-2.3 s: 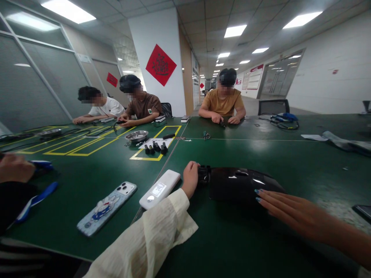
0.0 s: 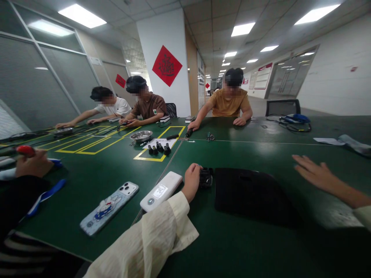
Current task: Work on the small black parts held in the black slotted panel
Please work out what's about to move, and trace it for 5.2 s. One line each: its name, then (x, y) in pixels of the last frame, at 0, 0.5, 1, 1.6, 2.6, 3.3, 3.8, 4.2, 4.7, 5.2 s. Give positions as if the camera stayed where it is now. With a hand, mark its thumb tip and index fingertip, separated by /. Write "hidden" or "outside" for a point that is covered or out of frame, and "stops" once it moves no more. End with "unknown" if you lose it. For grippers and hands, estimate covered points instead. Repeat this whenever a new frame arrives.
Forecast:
black plastic panel with ribbed underside: (252, 195) (252, 195) (252, 195) (253, 192) (252, 187) (247, 198) (242, 202) (245, 204) (241, 203) (241, 203)
small black hinge bracket: (205, 178) (206, 176) (206, 177) (202, 171) hidden (212, 172) (209, 165) (233, 169) (248, 196) (247, 198)
left hand: (199, 167)/(201, 171) (200, 166)/(202, 169) (197, 165)/(200, 169) (235, 215)/(230, 188) (223, 189)/(223, 173) (213, 180)/(210, 158) (205, 171)/(205, 151) (223, 181)/(228, 171) (241, 210)/(238, 207) (241, 214)/(246, 192)
right hand: (295, 163)/(289, 159) (241, 271)/(212, 256) (251, 225)/(231, 209) (270, 183)/(261, 172) (272, 181)/(267, 170) (267, 190)/(270, 190) (260, 192)/(262, 196) (259, 195)/(260, 171) (255, 202)/(252, 181) (258, 198)/(252, 184)

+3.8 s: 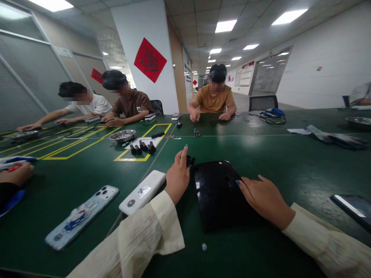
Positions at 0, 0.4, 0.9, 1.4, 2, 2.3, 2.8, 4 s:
small black hinge bracket: (190, 161) (211, 163) (224, 188) (223, 190) (220, 189) (219, 192) (219, 191) (220, 194)
left hand: (188, 168)/(187, 147) (204, 176)/(208, 165) (219, 201)/(217, 199) (220, 206)/(223, 184) (222, 203)/(221, 180) (220, 194)/(218, 182) (221, 197)/(218, 180) (214, 185)/(218, 188)
right hand: (239, 183)/(242, 186) (237, 185)/(237, 162) (233, 192)/(231, 173) (235, 189)/(231, 176) (232, 193)/(229, 175) (232, 199)/(227, 176) (233, 194)/(227, 172) (231, 196)/(224, 186)

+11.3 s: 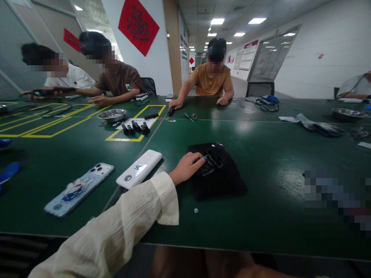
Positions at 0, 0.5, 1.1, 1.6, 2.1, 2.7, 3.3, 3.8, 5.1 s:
black plastic panel with ribbed underside: (216, 171) (216, 171) (216, 171) (216, 171) (216, 170) (215, 171) (223, 162) stops
small black hinge bracket: (211, 162) (209, 163) (217, 155) (226, 151) (222, 151) (219, 151) (235, 150) (236, 151) (235, 154)
small silver screw: (196, 210) (196, 210) (196, 210) (196, 210) (196, 210) (196, 210) (196, 210) hidden (193, 152)
left hand: (205, 159)/(203, 165) (205, 158)/(203, 164) (204, 158)/(208, 153) (197, 156)/(197, 148) (197, 153)/(194, 146) (194, 150)/(192, 146) (205, 173)/(193, 177) (207, 214)/(197, 208) (194, 150)/(194, 155)

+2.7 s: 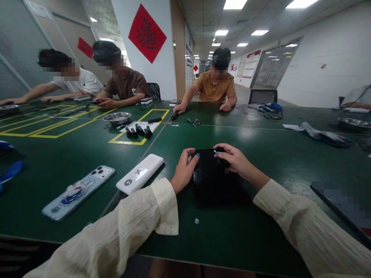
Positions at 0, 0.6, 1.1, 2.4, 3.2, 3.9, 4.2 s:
black plastic panel with ribbed underside: (218, 178) (226, 169) stops
small black hinge bracket: (223, 158) (239, 157) (241, 159) (239, 161) stops
small silver screw: (197, 221) (197, 221) hidden (196, 157) hidden hidden hidden
left hand: (196, 156)/(195, 151) (208, 180)/(195, 184) (209, 225)/(199, 217) (197, 155)/(197, 160) (205, 168)/(202, 171) (208, 176)/(212, 170) (212, 180)/(213, 175)
right hand: (217, 154)/(214, 148) (246, 148)/(239, 141) (245, 149)/(238, 142) (246, 153)/(237, 148) stops

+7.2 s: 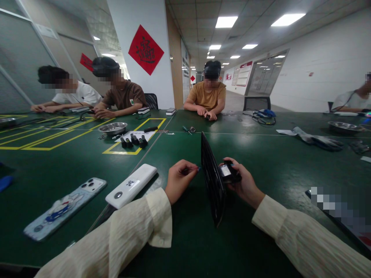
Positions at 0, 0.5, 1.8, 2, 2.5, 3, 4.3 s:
black plastic panel with ribbed underside: (213, 179) (213, 179) (206, 178) (205, 178) (201, 179) stops
small black hinge bracket: (229, 172) (230, 173) (225, 179) (224, 180) (220, 181) stops
left hand: (198, 170)/(196, 171) (194, 167)/(196, 160) (197, 169)/(195, 181) (198, 169)/(196, 181) (197, 170)/(194, 180) stops
right hand: (232, 166)/(225, 160) (231, 166)/(226, 160) (222, 170)/(216, 171) (221, 170)/(215, 170) stops

